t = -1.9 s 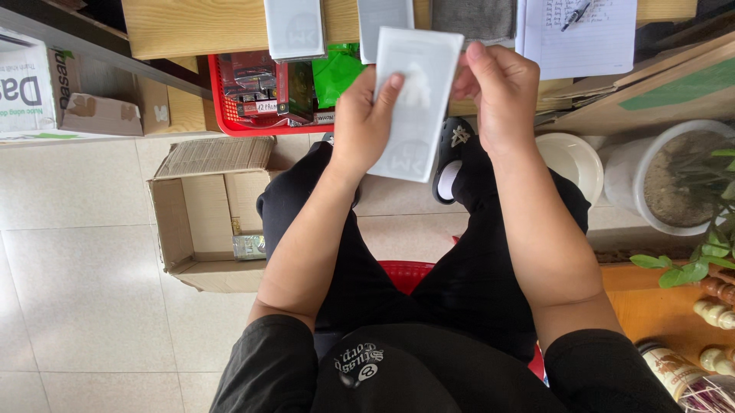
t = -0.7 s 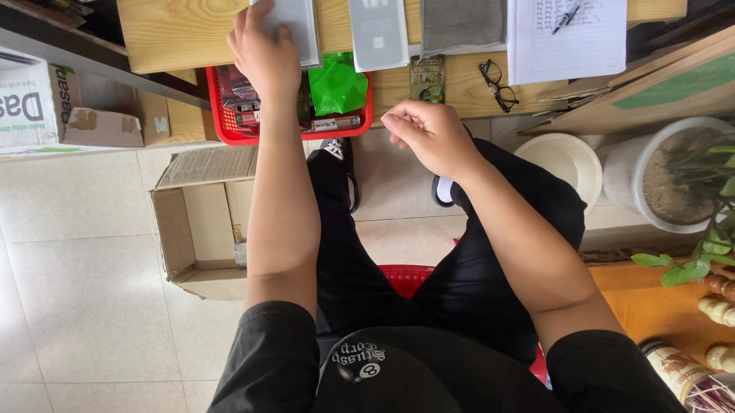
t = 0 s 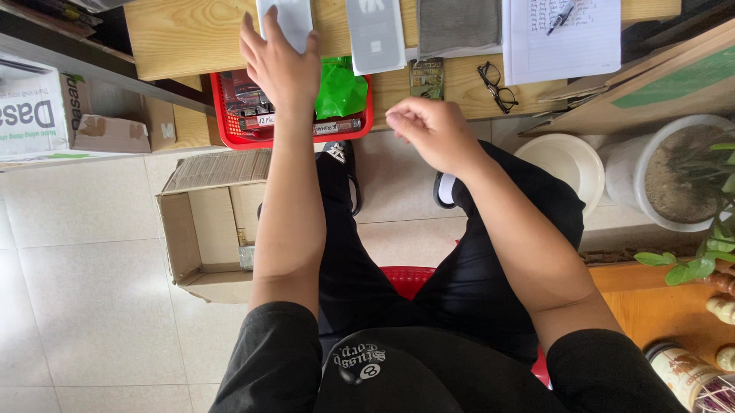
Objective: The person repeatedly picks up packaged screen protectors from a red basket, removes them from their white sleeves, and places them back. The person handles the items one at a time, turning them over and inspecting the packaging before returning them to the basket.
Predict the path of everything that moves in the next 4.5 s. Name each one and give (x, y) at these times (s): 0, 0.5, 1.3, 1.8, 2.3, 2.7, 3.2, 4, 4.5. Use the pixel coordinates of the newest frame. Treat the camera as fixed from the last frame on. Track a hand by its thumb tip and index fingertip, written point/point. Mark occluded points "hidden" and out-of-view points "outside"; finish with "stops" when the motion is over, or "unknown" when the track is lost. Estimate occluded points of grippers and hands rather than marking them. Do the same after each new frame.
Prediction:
screen protector packaged in white sleeve with round logo: (287, 15) (275, 28) stops
white translucent sleeve: (374, 28) (376, 21) (406, 42) (351, 116) (361, 109) (356, 106) (424, 161) (433, 179) (404, 172)
black glass screen protector with gorilla print: hidden hidden hidden hidden (358, 37) (348, 26) (439, 89) (515, 62) (460, 102)
left hand: (314, 41)/(273, 15) (370, 61)/(372, 89) (385, 105)/(388, 111) (299, 82)/(369, 40) (317, 80)/(402, 83) (309, 80)/(405, 92) (433, 162)/(448, 143) (451, 178)/(455, 159) (403, 128)/(432, 139)
right hand: (391, 124)/(387, 128) (414, 104)/(414, 113) (399, 84)/(398, 103) (378, 162)/(375, 175) (381, 156)/(367, 144) (384, 161)/(378, 160) (478, 98)/(420, 57) (610, 11)/outside (534, 30)/(473, 19)

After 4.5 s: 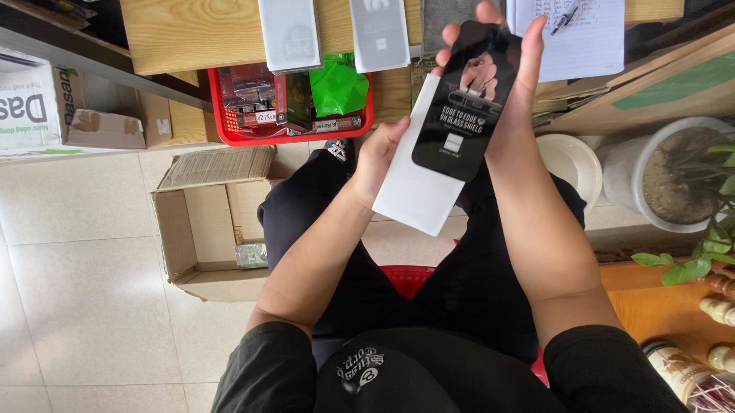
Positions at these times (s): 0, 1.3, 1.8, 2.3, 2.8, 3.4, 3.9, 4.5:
white translucent sleeve: (410, 172) (421, 220) (394, 202) (392, 196) (364, 190) (321, 154) (353, 176) (359, 187)
black glass screen protector with gorilla print: (466, 101) (431, 144) (402, 130) (400, 123) (384, 115) (334, 92) (383, 114) (371, 108)
left hand: (406, 127)/(436, 138) (400, 116)/(463, 118) (370, 103)/(434, 101) (370, 95)/(427, 93) (350, 85)/(405, 81) (289, 68)/(350, 46) (351, 87)/(412, 81) (334, 80)/(393, 75)
right hand: (543, 30)/(480, 17) (475, 79)/(422, 74) (482, 120)/(437, 40) (428, 122)/(424, 52) (399, 162)/(376, 104) (357, 226)/(326, 181) (394, 171)/(366, 120) (391, 188)/(372, 122)

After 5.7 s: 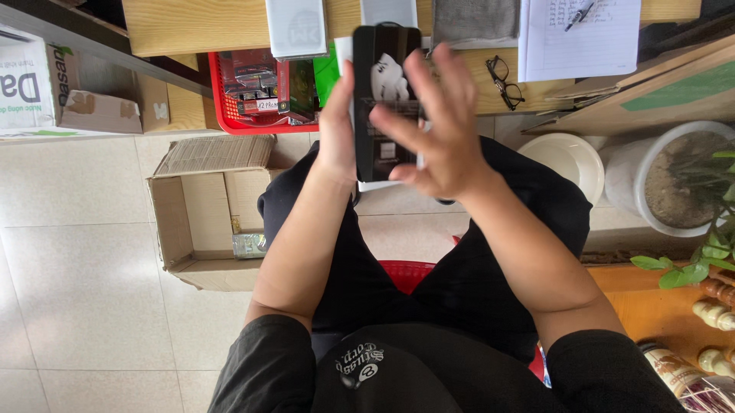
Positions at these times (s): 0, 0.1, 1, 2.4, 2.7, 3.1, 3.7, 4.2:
white translucent sleeve: (367, 185) (360, 177) (394, 92) (387, 190) (381, 175) (374, 155) (362, 139) (352, 140)
black glass screen protector with gorilla print: (387, 102) (368, 92) (413, 133) (401, 112) (376, 92) (344, 82) (326, 70) (334, 76)
left hand: (348, 68)/(404, 65) (325, 61)/(401, 63) (399, 98)/(435, 101) (367, 76)/(428, 80) (334, 65)/(394, 54) (298, 59)/(355, 31) (266, 55)/(319, 20) (272, 61)/(295, 22)
right hand: (397, 184)/(378, 117) (376, 213)/(347, 157) (428, 151)/(407, 84) (446, 117)/(442, 40) (425, 143)/(410, 72) (406, 172)/(383, 104) (405, 194)/(376, 131) (408, 185)/(379, 127)

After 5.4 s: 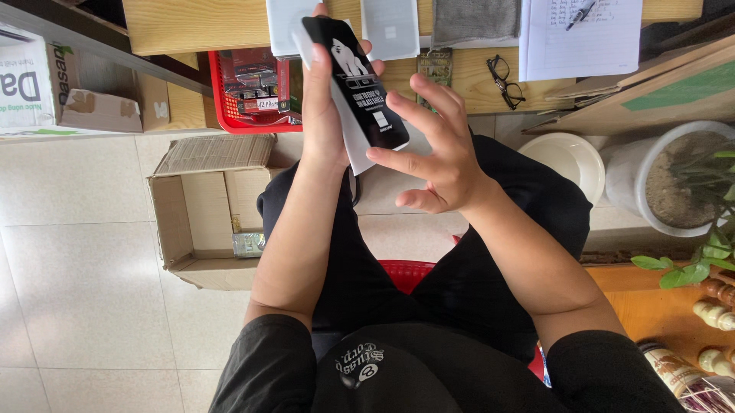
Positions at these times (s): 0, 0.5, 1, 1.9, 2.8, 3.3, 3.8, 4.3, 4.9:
white translucent sleeve: (348, 132) (398, 143) (406, 101) (396, 97) (397, 93) stops
black glass screen protector with gorilla print: (358, 83) (418, 129) (422, 115) (471, 116) (468, 113) (463, 111) (458, 114) (459, 115) (466, 116)
left hand: (314, 57)/(322, 20) (418, 116)/(424, 57) (445, 128)/(419, 51) (419, 101)/(399, 46) (417, 96)/(403, 49) (415, 90)/(403, 51) (410, 90)/(399, 51) (411, 90)/(400, 51) (414, 95)/(406, 53)
right hand: (405, 209)/(366, 161) (448, 147)/(410, 99) (436, 107)/(431, 50) (536, 74)/(464, 38) (529, 63)/(460, 41) (526, 62)/(456, 41) (509, 83)/(451, 47) (512, 80)/(450, 46) (526, 86)/(460, 50)

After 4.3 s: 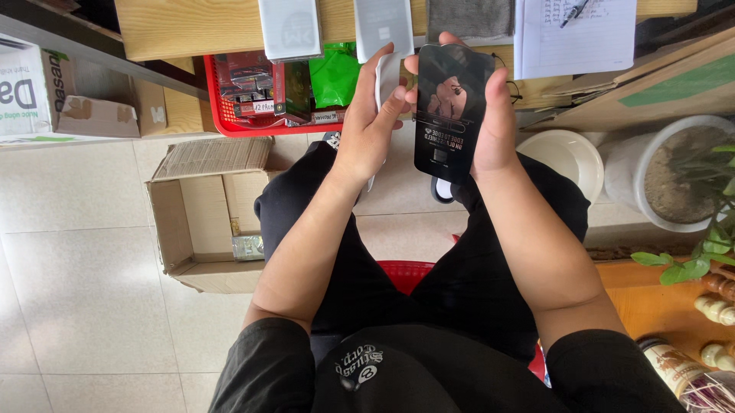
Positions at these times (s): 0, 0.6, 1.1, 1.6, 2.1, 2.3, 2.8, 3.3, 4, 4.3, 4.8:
white translucent sleeve: (387, 87) (390, 90) (391, 91) (386, 87) (420, 94) (405, 173) (406, 184) stops
black glass screen protector with gorilla print: (451, 114) (458, 115) (459, 116) (451, 108) (442, 81) (404, 90) (409, 104) (408, 104) (404, 99) (404, 98) (412, 106)
left hand: (403, 89)/(391, 51) (406, 95)/(397, 53) (406, 98)/(398, 53) (406, 96)/(387, 46) (430, 114)/(428, 65) (373, 86)/(434, 86) (369, 101)/(422, 78) (368, 101)/(431, 93) (366, 90)/(437, 95) (366, 90)/(434, 89) (373, 102)/(440, 104)
right hand: (502, 78)/(441, 45) (517, 83)/(451, 49) (516, 88)/(451, 51) (498, 71)/(458, 27) (449, 89)/(454, 27) (462, 75)/(452, 41) (458, 95)/(452, 53) (457, 98)/(438, 60) (453, 89)/(437, 63) (453, 90)/(434, 62) (458, 101)/(441, 63)

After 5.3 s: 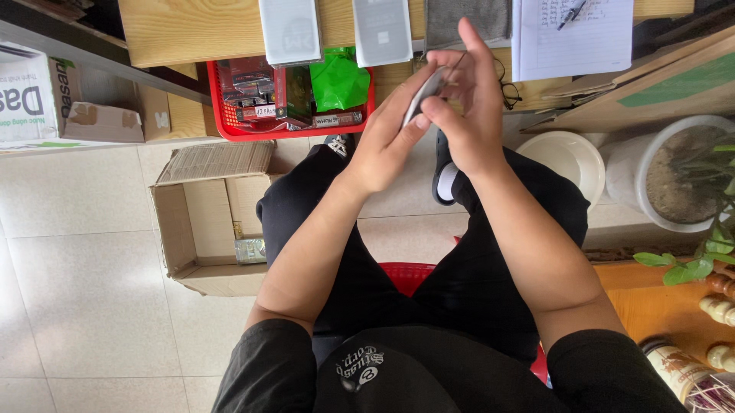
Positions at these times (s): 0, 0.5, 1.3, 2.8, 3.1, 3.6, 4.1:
white translucent sleeve: (420, 98) (413, 102) (411, 101) (371, 115) (396, 86) (420, 105) (409, 131)
black glass screen protector with gorilla print: (441, 86) (502, 75) (502, 57) hidden hidden hidden hidden
left hand: (428, 120)/(432, 70) (404, 99)/(382, 127) (406, 109)/(413, 96) (320, 45)/(342, 59) (379, 73)/(359, 106) (410, 97)/(394, 111) (419, 100)/(420, 95)
right hand: (427, 103)/(463, 31) (554, 46)/(549, 5) (560, 37)/(560, 5) (381, 175)/(370, 161) (386, 150)/(375, 138) (431, 92)/(416, 97) (434, 80)/(436, 105)

